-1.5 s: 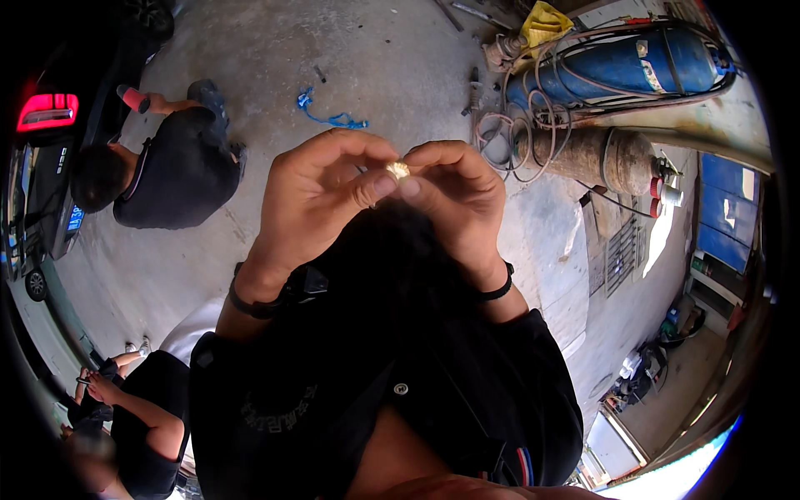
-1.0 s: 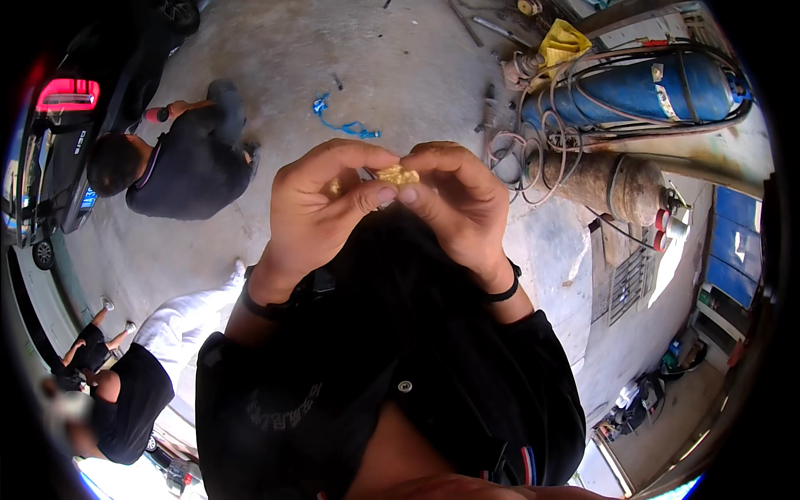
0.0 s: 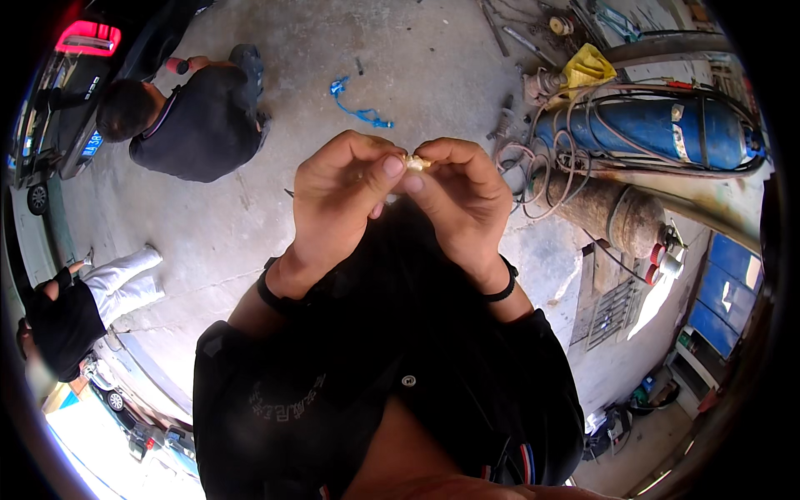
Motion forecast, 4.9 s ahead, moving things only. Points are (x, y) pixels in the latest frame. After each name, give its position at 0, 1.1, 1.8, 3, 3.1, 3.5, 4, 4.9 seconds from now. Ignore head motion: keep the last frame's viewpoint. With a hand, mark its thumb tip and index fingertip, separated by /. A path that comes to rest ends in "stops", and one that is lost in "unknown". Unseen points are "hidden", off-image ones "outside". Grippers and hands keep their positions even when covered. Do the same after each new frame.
pale yellow walnut kernel piece: (416, 164) (414, 155) (418, 143) (413, 143) (412, 143) (409, 138) (408, 143) (438, 156)
left hand: (392, 160)/(397, 163) (405, 141)/(405, 146) (411, 149)/(405, 136) (403, 143)/(400, 137) (402, 143)/(399, 137) (394, 136)/(395, 136) (396, 142)/(403, 142) (428, 165)/(422, 157)
right hand: (409, 183)/(421, 151) (410, 169)/(426, 144) (410, 166)/(431, 136) (417, 164)/(425, 135) (417, 164)/(424, 137) (427, 159)/(444, 139) (474, 253)/(478, 238) (439, 171)/(452, 169)

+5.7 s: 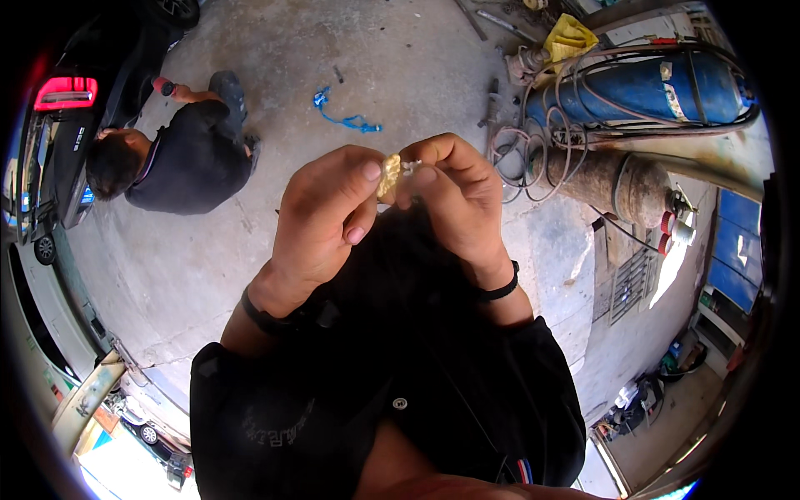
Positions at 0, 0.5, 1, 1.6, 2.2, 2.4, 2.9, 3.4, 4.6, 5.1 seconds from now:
pale yellow walnut kernel piece: (389, 174) (388, 177) (396, 186) (401, 174) (397, 174) (401, 172) (395, 183) (399, 193) (451, 202) hidden
left hand: (368, 163)/(389, 172) (364, 160)/(387, 171) (377, 162)/(392, 185) (376, 175)/(377, 169) (374, 175)/(370, 175) (387, 185)/(370, 169) (380, 181)/(382, 180) (376, 180)/(383, 190) (451, 217)/(446, 198) (594, 369)/(631, 338)
right hand: (417, 170)/(415, 168) (416, 167)/(419, 141) (413, 187)/(409, 163) (414, 189)/(421, 167) (414, 183)/(418, 166) (419, 172)/(420, 160) (414, 174)/(408, 169) (426, 170)/(402, 173) (481, 160)/(461, 165) (479, 73)/(473, 82)

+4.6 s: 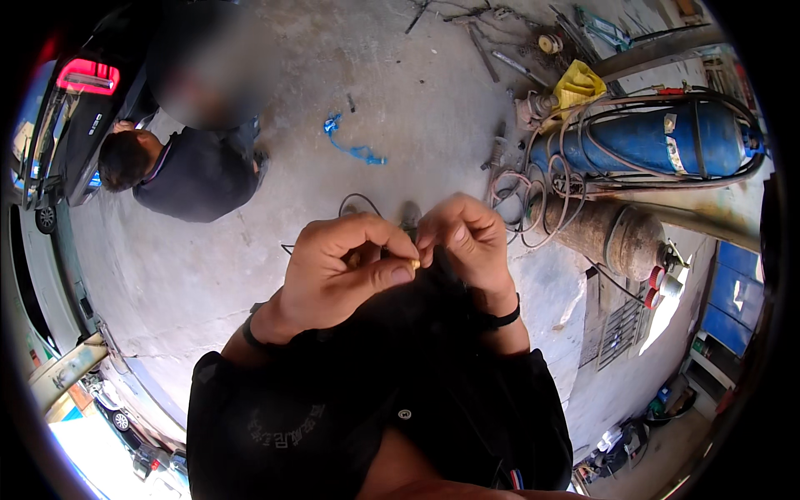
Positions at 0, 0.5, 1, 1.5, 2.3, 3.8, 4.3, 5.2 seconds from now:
left hand: (412, 278)/(409, 261) (478, 438)/(510, 423) (394, 114)/(399, 120) (383, 83)/(388, 67) (476, 63)/(468, 57) (472, 80)/(468, 73) (472, 79)/(469, 73) (471, 73)/(470, 69)
right hand: (454, 223)/(437, 224) (479, 123)/(471, 131) (383, 68)/(371, 55) (337, 75)/(307, 51) (446, 40)/(399, 36) (457, 64)/(414, 61) stops

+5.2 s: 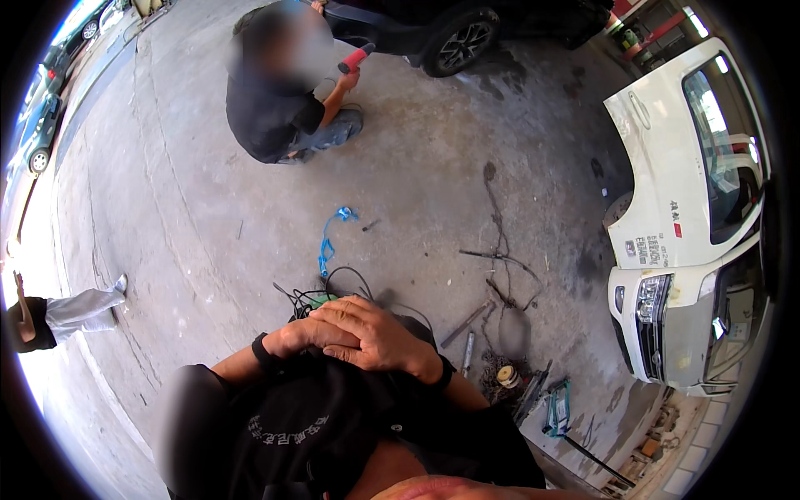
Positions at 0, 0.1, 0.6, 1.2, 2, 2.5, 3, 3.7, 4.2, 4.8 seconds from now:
left hand: (353, 351)/(363, 348) (353, 349)/(363, 347) (354, 344)/(364, 343) (375, 308)/(385, 298) (393, 285)/(404, 264) (403, 289)/(405, 269) (397, 282)/(397, 275) (385, 275)/(389, 274) (380, 274)/(382, 277) (379, 271)/(377, 274)
right hand: (328, 349)/(318, 314) (328, 347)/(318, 312) (328, 343)/(318, 307) (351, 315)/(363, 265) (408, 280)/(402, 266) (409, 284)/(409, 265) (407, 277)/(412, 263) (389, 279)/(401, 269) (384, 286)/(396, 275) (384, 285)/(393, 268)

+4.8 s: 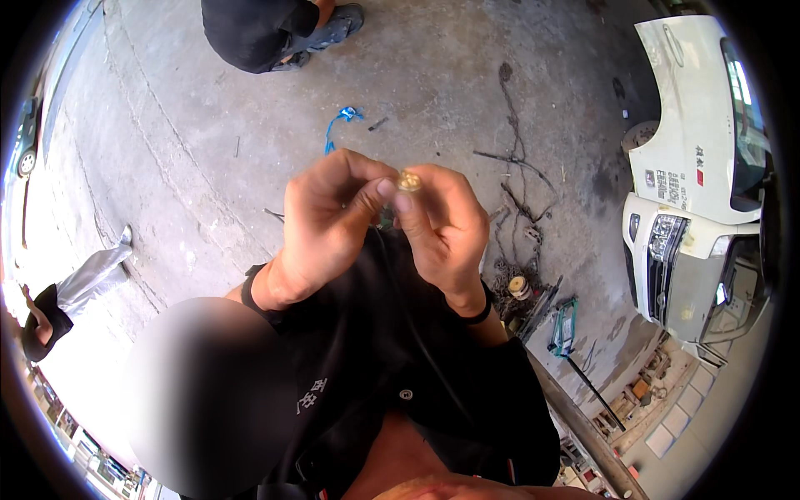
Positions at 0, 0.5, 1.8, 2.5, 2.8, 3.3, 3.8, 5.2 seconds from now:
pale yellow walnut kernel piece: (409, 182) (413, 179) (432, 186) (428, 195) (425, 195) (428, 202) (431, 203) (462, 207)
left hand: (388, 181)/(386, 185) (391, 180)/(392, 175) (388, 483)/(417, 444) (423, 205)/(428, 181) (423, 211)/(432, 185) (419, 215)/(427, 190) (415, 200)/(418, 185) (436, 209)/(441, 189)
right hand: (396, 199)/(407, 176) (403, 198)/(406, 173) (437, 197)/(442, 169) (423, 216)/(440, 186) (427, 210)/(442, 188) (434, 214)/(448, 196) (430, 214)/(447, 194) (467, 222)/(475, 180)

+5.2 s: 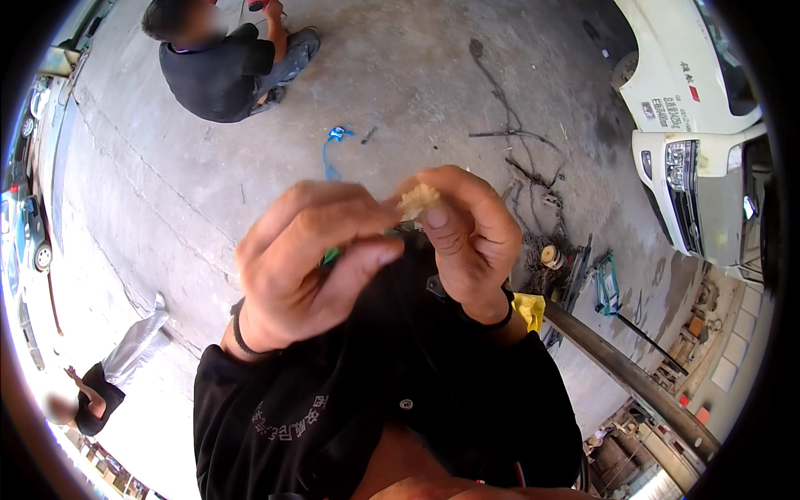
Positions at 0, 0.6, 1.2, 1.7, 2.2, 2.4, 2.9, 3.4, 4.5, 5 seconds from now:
pale yellow walnut kernel piece: (418, 201) (407, 194) (396, 186) (394, 227) (407, 204) (409, 205) (404, 189) (404, 192) (399, 194) (400, 197)
left hand: (385, 212)/(377, 192) (383, 198)/(382, 193) (368, 171)/(356, 176) (369, 187)/(360, 191) (380, 214)/(392, 191) (390, 213)/(398, 196) (385, 197)/(384, 186) (386, 188)/(376, 188) (384, 194)/(380, 198) (385, 195)/(377, 199)
right hand: (428, 215)/(422, 171) (403, 210)/(404, 172) (404, 200)/(400, 169) (399, 217)/(394, 206) (419, 199)/(406, 188) (420, 200)/(408, 185) (415, 197)/(420, 180) (402, 207)/(418, 186) (410, 200)/(404, 176) (404, 195)/(391, 176)

